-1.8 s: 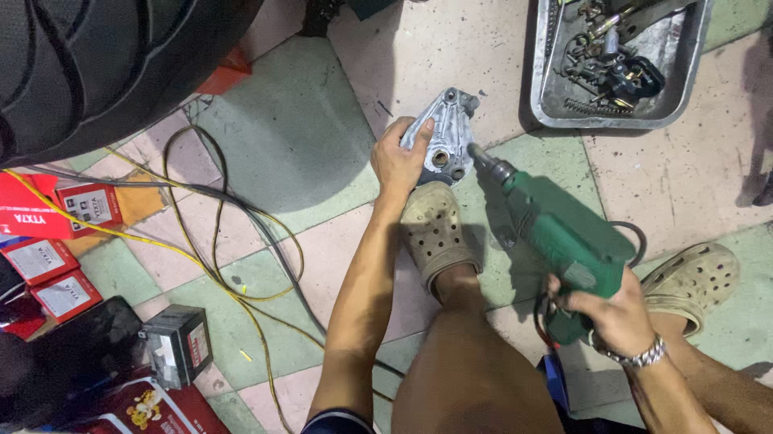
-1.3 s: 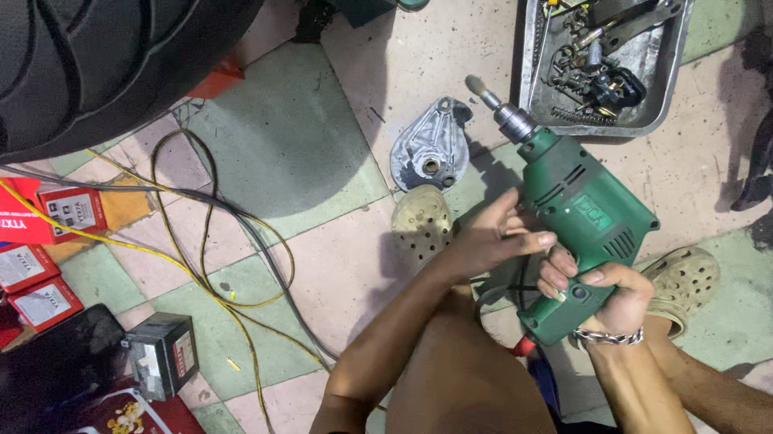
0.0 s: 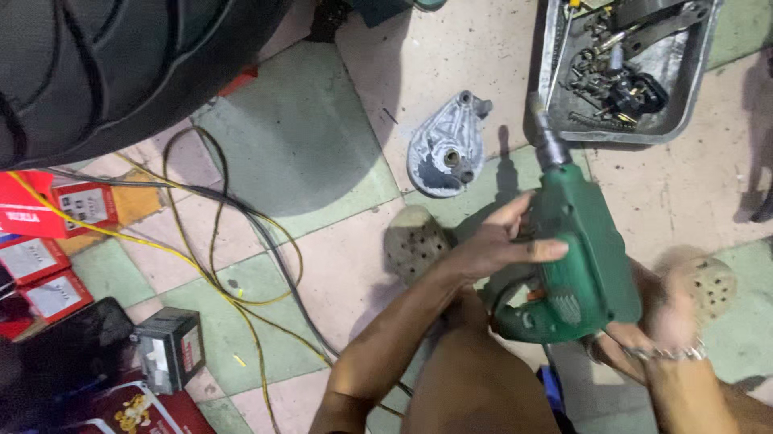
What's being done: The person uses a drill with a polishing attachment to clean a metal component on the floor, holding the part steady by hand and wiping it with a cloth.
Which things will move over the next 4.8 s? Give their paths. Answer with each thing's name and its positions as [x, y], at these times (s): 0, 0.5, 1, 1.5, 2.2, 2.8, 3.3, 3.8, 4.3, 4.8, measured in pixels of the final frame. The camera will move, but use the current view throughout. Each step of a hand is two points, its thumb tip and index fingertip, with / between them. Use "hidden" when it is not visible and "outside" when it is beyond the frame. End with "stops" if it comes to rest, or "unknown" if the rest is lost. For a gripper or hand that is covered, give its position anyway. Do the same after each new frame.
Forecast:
green corded electric drill: [580, 253] [610, 234] [561, 288] [556, 273] [564, 276] [588, 273] [561, 274] [553, 272] [560, 275] [552, 277]
silver metal brake plate: [447, 148] [447, 148] [462, 139] [461, 142] [469, 151] [456, 172] [466, 168] [468, 158] [465, 162] [460, 168]
left hand: [558, 256]/[560, 198] [528, 251]/[528, 206] [454, 124]/[434, 118] [464, 196]/[439, 103] [448, 208]/[471, 127] [451, 220]/[444, 134] [455, 219]/[455, 141] [465, 209]/[452, 135] [466, 215]/[450, 147] [457, 218]/[446, 152]
right hand: [693, 254]/[594, 253] [669, 187]/[596, 181] [537, 276]/[549, 253] [527, 274]/[552, 229] [537, 289]/[548, 230] [557, 293]/[559, 233] [533, 283]/[545, 232] [528, 288]/[538, 235] [535, 289]/[542, 228] [533, 292]/[537, 246]

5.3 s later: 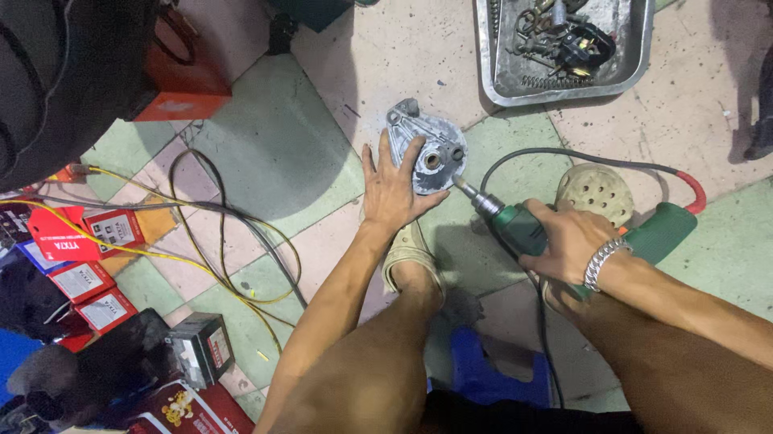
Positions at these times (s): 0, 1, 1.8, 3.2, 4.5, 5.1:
green corded electric drill: [547, 247] [546, 242] [544, 245] [541, 246] [552, 224] [554, 227]
right hand: [527, 263]/[534, 214] [523, 256]/[533, 213] [525, 263]/[532, 217] [521, 261]/[528, 215] [525, 243]/[531, 196] [526, 246]/[529, 195]

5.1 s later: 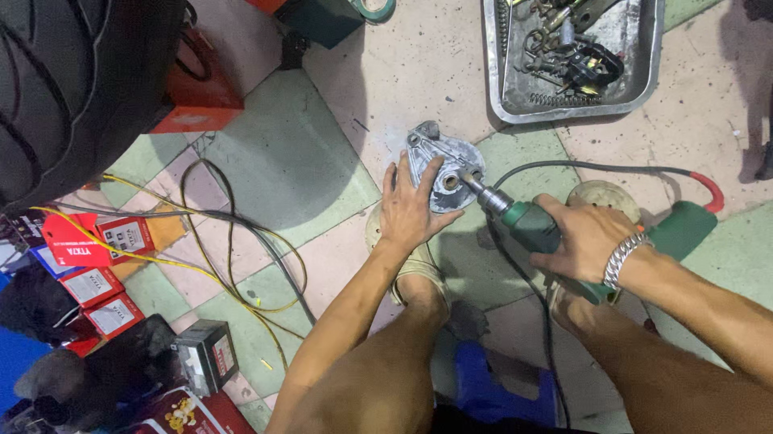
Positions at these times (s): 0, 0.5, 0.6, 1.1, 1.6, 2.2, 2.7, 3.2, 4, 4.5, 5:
green corded electric drill: [564, 245] [580, 242] [581, 239] [586, 239] [588, 236] [604, 204] [604, 203] [600, 231] [587, 249] [578, 256] [581, 258]
silver metal brake plate: [446, 171] [452, 172] [451, 171] [452, 171] [455, 173] [456, 173] [458, 172] [459, 172] [460, 172] [461, 168] [461, 176]
left hand: [461, 215]/[440, 156] [463, 220]/[407, 149] [462, 219]/[406, 149] [463, 220]/[407, 149] [464, 222]/[413, 150] [461, 224]/[414, 146] [461, 224]/[417, 147] [462, 223]/[419, 147] [463, 224]/[417, 146] [466, 220]/[415, 145] [467, 234]/[417, 148]
right hand: [535, 263]/[539, 212] [548, 264]/[550, 204] [549, 260]/[555, 209] [555, 261]/[555, 198] [557, 261]/[550, 192] [571, 237]/[553, 167] [574, 235]/[555, 164] [566, 252]/[560, 183] [562, 271]/[563, 205] [554, 276]/[557, 209] [556, 277]/[560, 219]

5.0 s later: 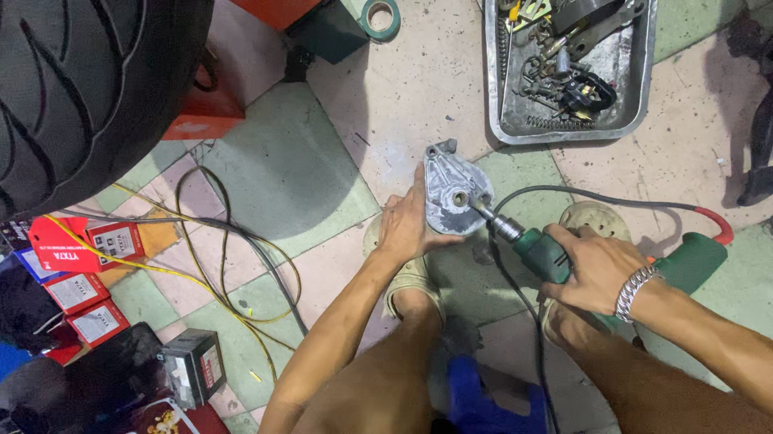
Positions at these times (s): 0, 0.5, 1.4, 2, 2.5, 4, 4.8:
green corded electric drill: [570, 274] [574, 279] [575, 282] [567, 286] [552, 284] [542, 263] [539, 281]
left hand: [461, 248]/[414, 163] [453, 246]/[420, 162] [453, 240]/[422, 161] [459, 242]/[422, 162] [456, 241]/[423, 163] [460, 233]/[408, 162] [462, 232]/[407, 162]
right hand: [547, 291]/[551, 236] [552, 299]/[555, 241] [552, 303]/[555, 239] [544, 306]/[547, 239] [529, 300]/[537, 256] [512, 279]/[528, 236] [514, 299]/[521, 248]

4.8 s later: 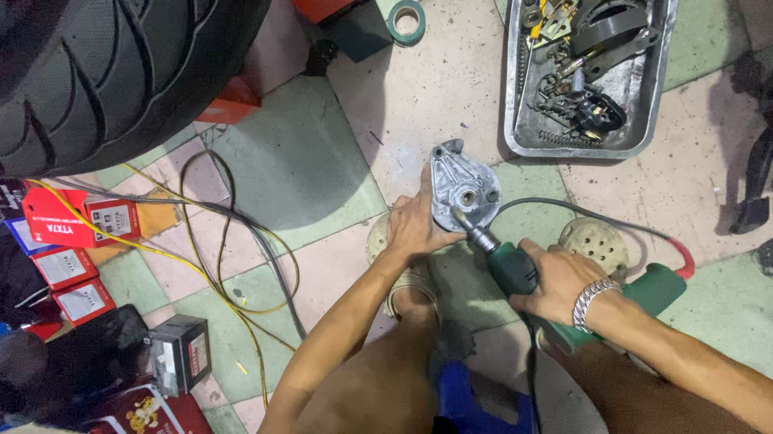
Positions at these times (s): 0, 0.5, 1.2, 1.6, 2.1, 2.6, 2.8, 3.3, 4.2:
green corded electric drill: [540, 289] [541, 291] [541, 294] [553, 279] [560, 296] [564, 292] [555, 299] [578, 299] [570, 299]
silver metal brake plate: [463, 190] [464, 191] [463, 194] [461, 195] [460, 190] [459, 190] [459, 186] [468, 170] [471, 192]
left hand: [464, 239]/[417, 166] [463, 242]/[418, 167] [461, 244]/[417, 169] [461, 246]/[417, 173] [462, 239]/[416, 167] [460, 240]/[416, 164] [464, 237]/[413, 164] [446, 217]/[445, 147] [473, 238]/[440, 166]
right hand: [515, 305]/[523, 257] [513, 305]/[526, 262] [510, 308]/[522, 261] [523, 286]/[545, 231] [528, 302]/[547, 251] [533, 291]/[550, 260] [523, 307]/[540, 256] [551, 310]/[562, 260] [541, 305]/[558, 262]

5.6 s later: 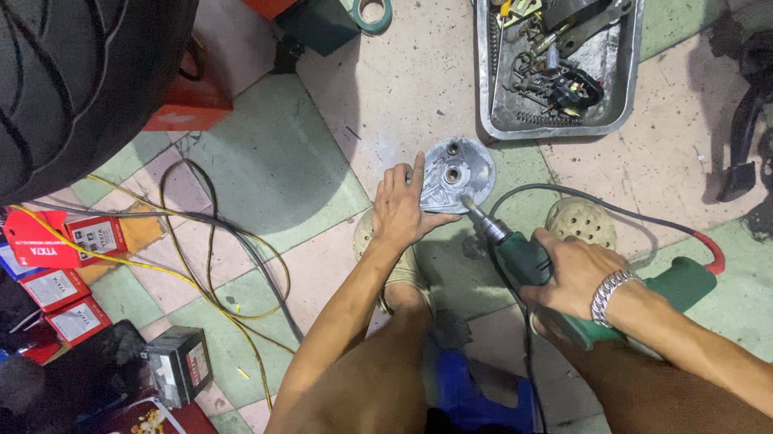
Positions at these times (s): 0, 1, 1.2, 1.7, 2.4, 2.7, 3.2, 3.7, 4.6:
green corded electric drill: [553, 286] [560, 288] [557, 288] [560, 287] [551, 281] [550, 275] [552, 276] [551, 269] [560, 264]
right hand: [524, 296]/[540, 250] [534, 304]/[547, 256] [530, 306]/[543, 248] [531, 302]/[548, 262] [523, 292]/[535, 249] [520, 284]/[534, 241] [521, 286]/[541, 228] [520, 278]/[544, 225] [530, 273]/[545, 226]

